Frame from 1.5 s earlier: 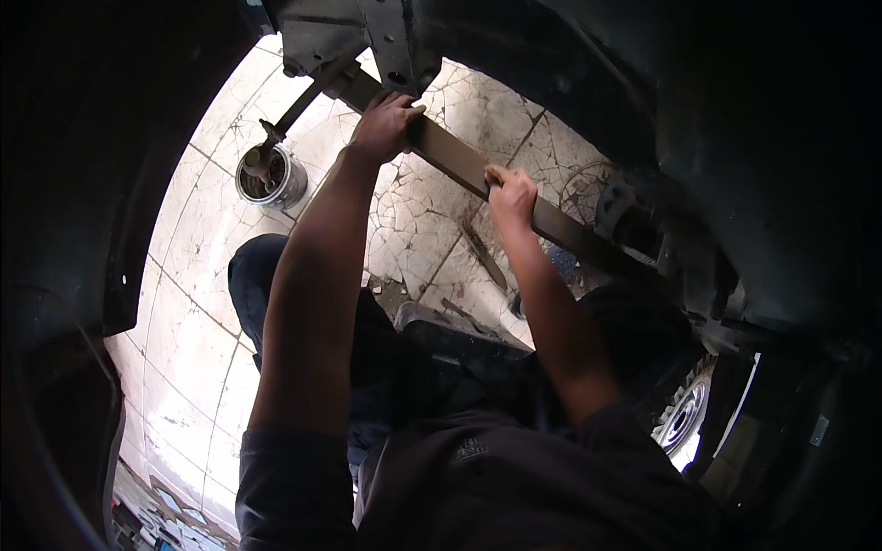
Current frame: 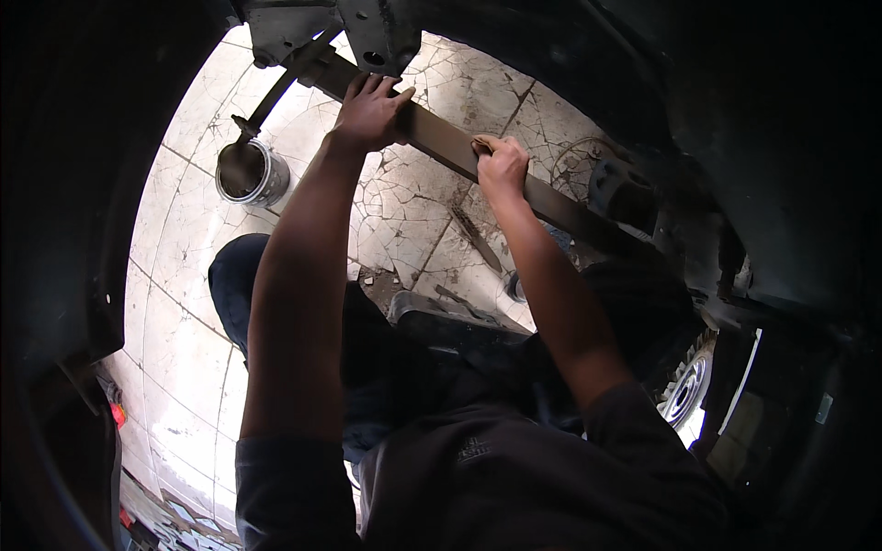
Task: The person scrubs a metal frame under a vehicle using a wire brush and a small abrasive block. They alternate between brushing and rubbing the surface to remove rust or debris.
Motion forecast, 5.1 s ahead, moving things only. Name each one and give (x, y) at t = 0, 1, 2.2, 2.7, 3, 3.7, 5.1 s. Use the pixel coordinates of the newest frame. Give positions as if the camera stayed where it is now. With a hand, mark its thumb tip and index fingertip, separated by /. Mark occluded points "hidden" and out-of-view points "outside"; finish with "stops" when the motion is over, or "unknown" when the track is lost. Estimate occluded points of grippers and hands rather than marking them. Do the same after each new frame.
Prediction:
small brown abrasive pad: (481, 145) (476, 165) (477, 152) (478, 144) (478, 145) (467, 168) (479, 139)
right hand: (485, 150)/(477, 139) (478, 165)/(471, 156) (473, 155)/(471, 149) (474, 142)/(471, 136) (479, 149)/(473, 140) (476, 164)/(466, 156) (472, 143)/(475, 137)

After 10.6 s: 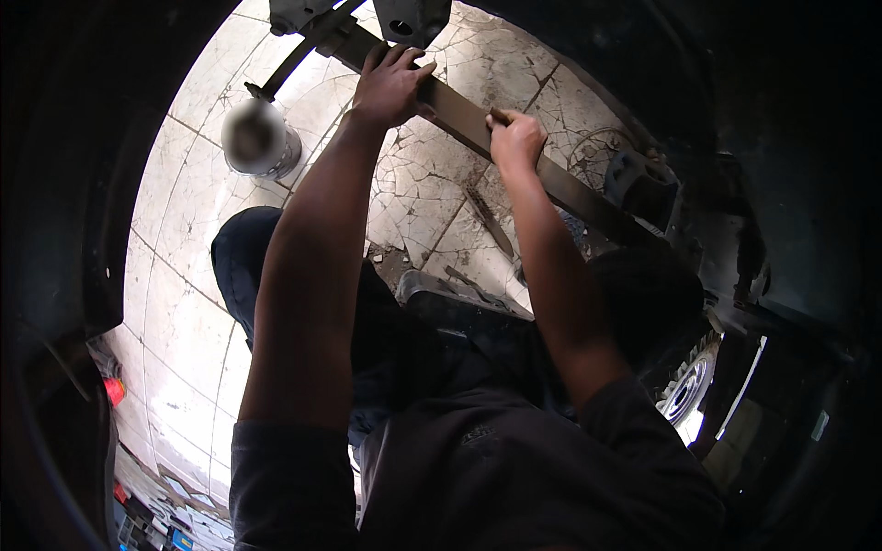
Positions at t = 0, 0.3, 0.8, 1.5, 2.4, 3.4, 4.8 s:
small brown abrasive pad: (498, 117) (503, 110) (495, 119) (499, 119) (486, 130) (481, 130) (474, 130)
right hand: (490, 119)/(495, 116) (489, 116)/(496, 114) (485, 120)/(489, 118) (490, 124)/(490, 119) (490, 132)/(484, 125) (485, 128)/(478, 122) (478, 125)/(471, 122)

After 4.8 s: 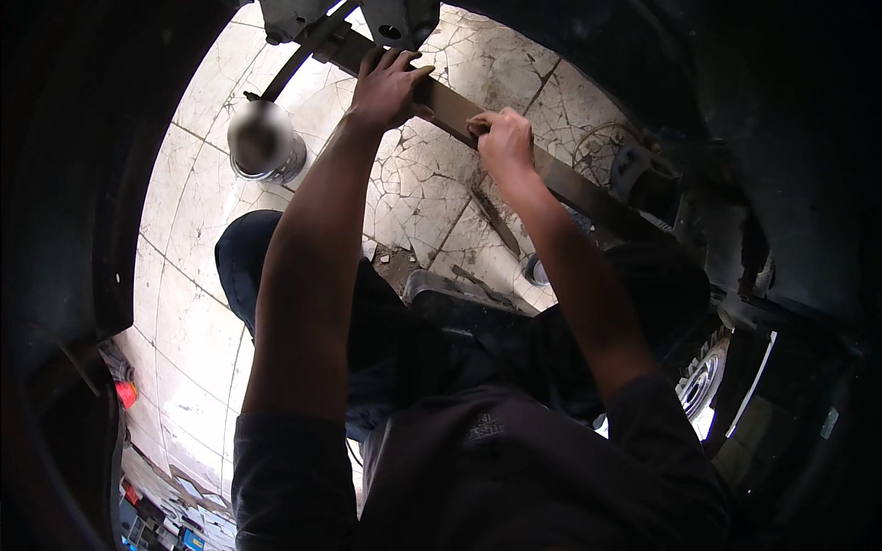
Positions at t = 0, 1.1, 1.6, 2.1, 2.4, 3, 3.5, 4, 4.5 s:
small brown abrasive pad: (477, 128) (477, 128) (491, 103) (481, 115) (488, 101) (477, 125) (493, 101) (475, 126) (473, 126)
right hand: (481, 123)/(474, 121) (478, 122)/(473, 118) (488, 110)/(482, 105) (479, 115)/(476, 112) (482, 106)/(481, 105) (478, 117)/(476, 114) (489, 108)/(486, 105) (476, 124)/(474, 120) (468, 120)/(471, 116)

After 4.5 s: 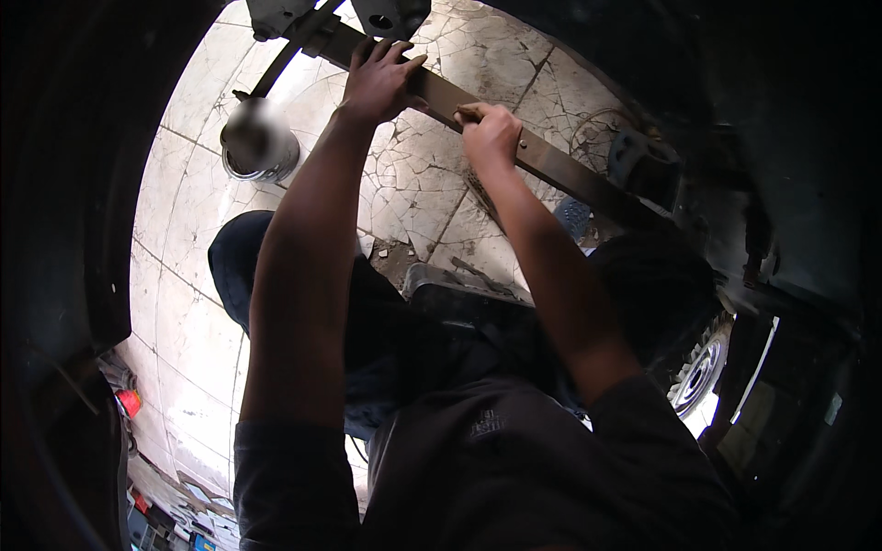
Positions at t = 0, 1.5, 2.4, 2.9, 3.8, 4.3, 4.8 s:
small brown abrasive pad: (467, 116) (470, 116) (482, 100) (485, 102) (484, 120) (495, 100) (477, 124)
right hand: (462, 110)/(465, 106) (468, 110)/(469, 104) (471, 103)/(474, 101) (476, 107)/(479, 103) (480, 114)/(484, 111) (484, 107)/(485, 106) (478, 121)/(475, 118)

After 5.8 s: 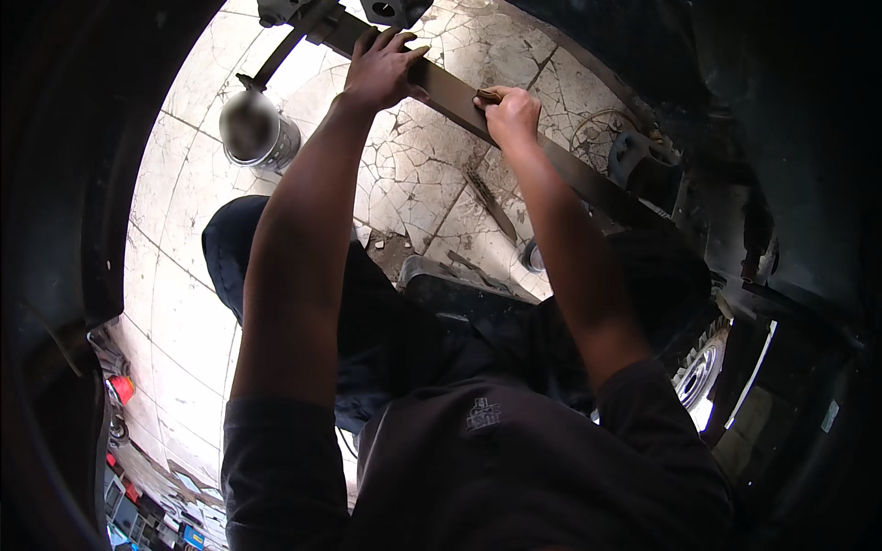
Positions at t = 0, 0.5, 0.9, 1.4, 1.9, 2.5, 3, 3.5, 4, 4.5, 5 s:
right hand: (479, 99)/(483, 95) (492, 94)/(479, 87) (480, 87)/(469, 80) (491, 92)/(478, 82) (489, 92)/(480, 83) (492, 93)/(481, 85) (491, 94)/(482, 84) (489, 93)/(481, 82) (489, 95)/(479, 89) (487, 95)/(479, 89) (475, 102)/(475, 100)

